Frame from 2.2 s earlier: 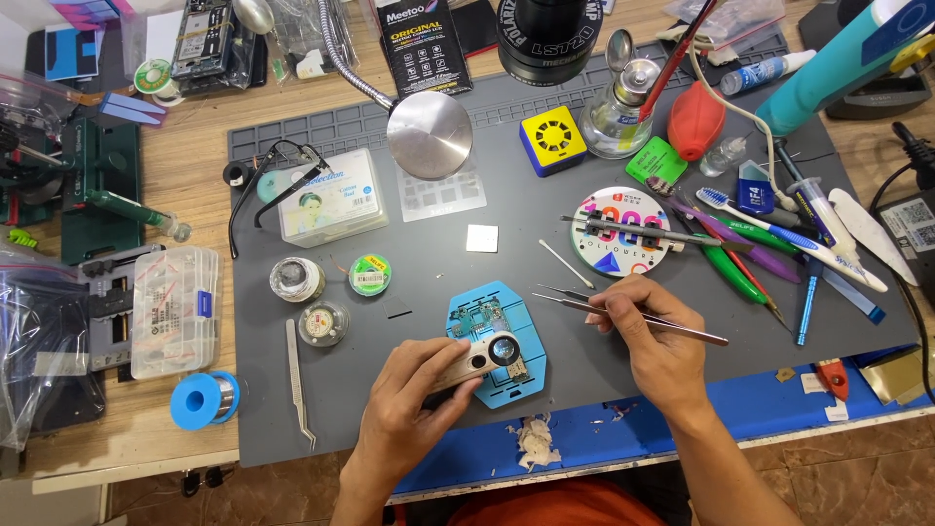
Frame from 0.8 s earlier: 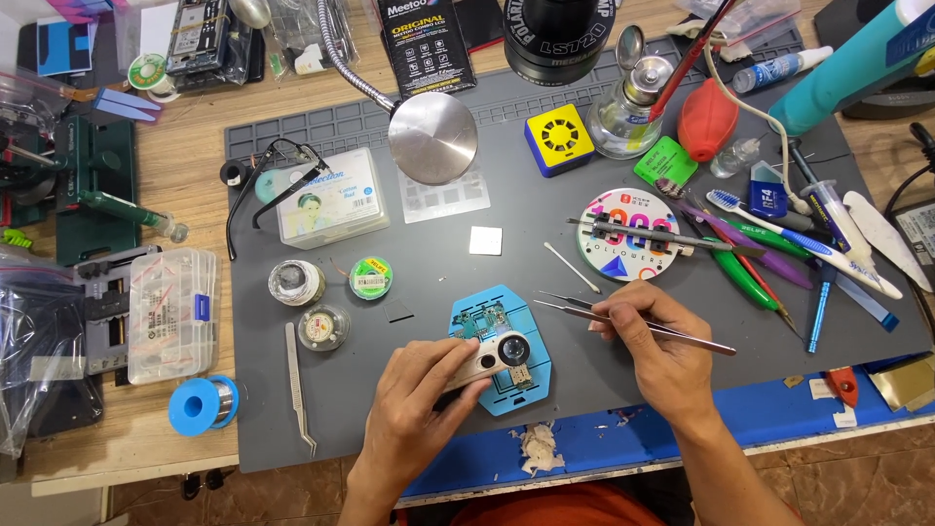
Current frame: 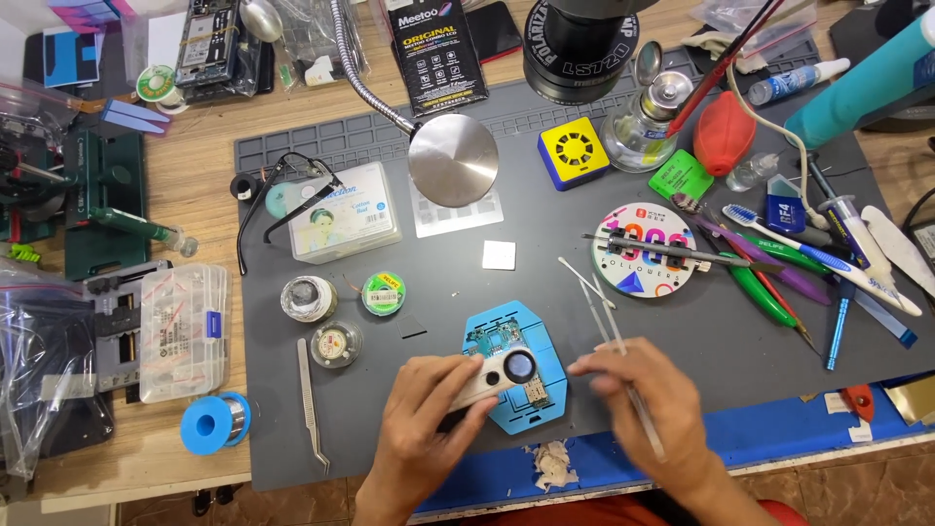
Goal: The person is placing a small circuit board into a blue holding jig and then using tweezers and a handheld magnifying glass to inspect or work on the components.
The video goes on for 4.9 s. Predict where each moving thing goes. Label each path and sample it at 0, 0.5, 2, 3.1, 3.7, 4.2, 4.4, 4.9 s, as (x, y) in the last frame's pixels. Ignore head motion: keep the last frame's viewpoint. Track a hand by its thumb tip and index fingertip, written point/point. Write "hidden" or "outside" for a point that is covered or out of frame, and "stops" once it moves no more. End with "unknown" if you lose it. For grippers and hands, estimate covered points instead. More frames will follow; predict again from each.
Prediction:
white handheld magnifier: (492, 378) (470, 357) (508, 394) (501, 400) (504, 394) (497, 388) stops
straight metal tweezers: (624, 370) (593, 373) (599, 367) (637, 346) (605, 328) stops
blue holding jig with circuit board: (516, 367) (515, 368) (540, 387) (542, 374) (537, 363) stops
left hand: (493, 400)/(477, 356) (475, 381)/(461, 339) (507, 413)/(497, 373) (505, 421)/(494, 378) (505, 414)/(492, 374) (496, 405)/(487, 365) stops
right hand: (601, 378)/(581, 366) (500, 441)/(560, 373) (559, 437)/(562, 370) (580, 415)/(596, 344) (584, 376)/(566, 326) stops

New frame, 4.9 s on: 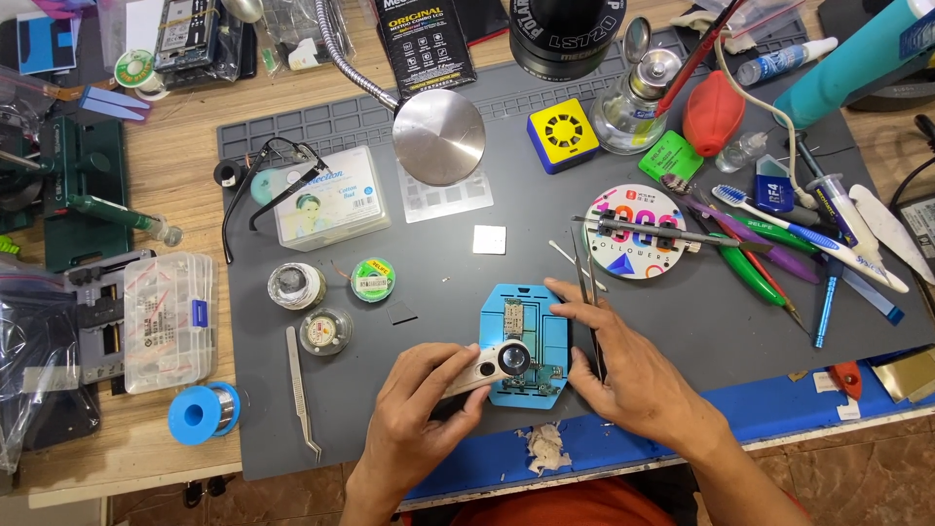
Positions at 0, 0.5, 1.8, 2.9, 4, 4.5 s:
white handheld magnifier: (485, 370) (485, 367) (438, 345) (449, 350) stops
straight metal tweezers: (589, 310) (588, 309) (626, 300) (614, 319) stops
left hand: (485, 388)/(473, 348) (482, 385)/(473, 345) (443, 368)/(425, 328) (454, 373)/(437, 331) stops
right hand: (573, 355)/(554, 306) (572, 355)/(555, 306) (610, 306)/(596, 289) (579, 334)/(577, 319) stops

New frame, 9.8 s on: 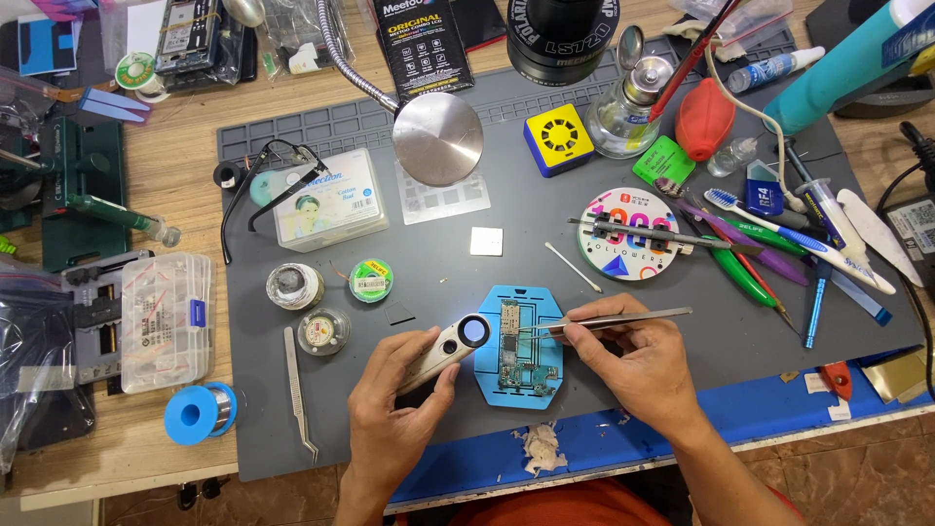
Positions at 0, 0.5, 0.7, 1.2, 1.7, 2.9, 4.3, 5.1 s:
white handheld magnifier: (449, 348) (449, 349) (462, 358) (480, 368) (480, 370) (428, 347) (421, 348) (465, 363)
straight metal tweezers: (605, 320) (607, 321) (612, 320) (611, 321) (609, 322) (635, 314) (610, 354) (622, 312)
left hand: (452, 371)/(436, 331) (452, 373)/(436, 331) (464, 378)/(450, 338) (478, 385)/(471, 348) (479, 387)/(470, 348) (435, 368)/(418, 334) (447, 371)/(420, 331) (460, 389)/(453, 342)
right hand: (569, 332)/(570, 320) (572, 332)/(571, 319) (574, 332)/(574, 319) (574, 333)/(573, 321) (574, 334)/(573, 321) (587, 319)/(591, 297) (591, 350)/(578, 319) (601, 319)/(583, 297)

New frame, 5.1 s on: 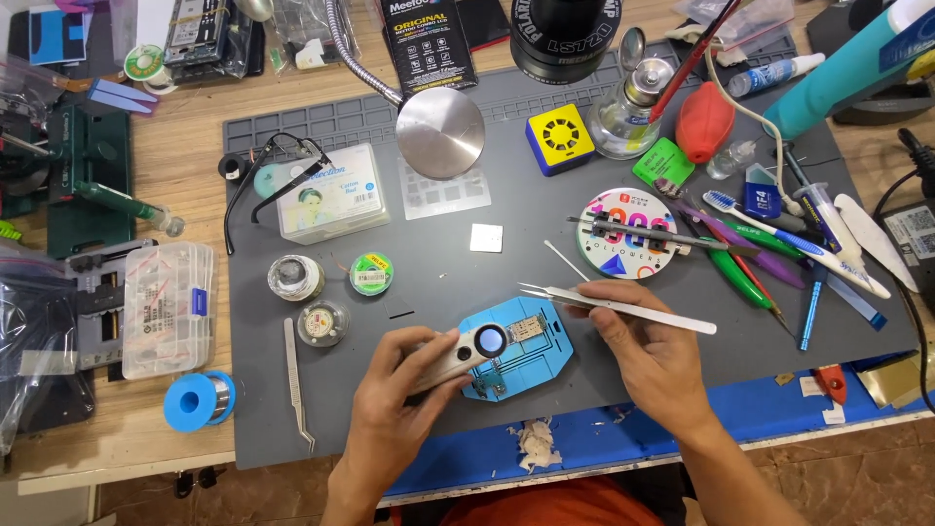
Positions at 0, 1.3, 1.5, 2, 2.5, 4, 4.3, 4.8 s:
white handheld magnifier: (463, 355) (475, 347) (487, 357) (491, 359) (459, 344) stops
straight metal tweezers: (619, 307) (634, 316) (619, 314) (609, 316) stops
left hand: (457, 381)/(451, 333) (471, 372)/(459, 330) (482, 381)/(471, 336) (488, 382)/(476, 340) (460, 371)/(445, 328) stops
right hand: (598, 313)/(581, 292) (603, 325)/(605, 310) (594, 322)/(598, 311) (584, 324)/(587, 313) stops

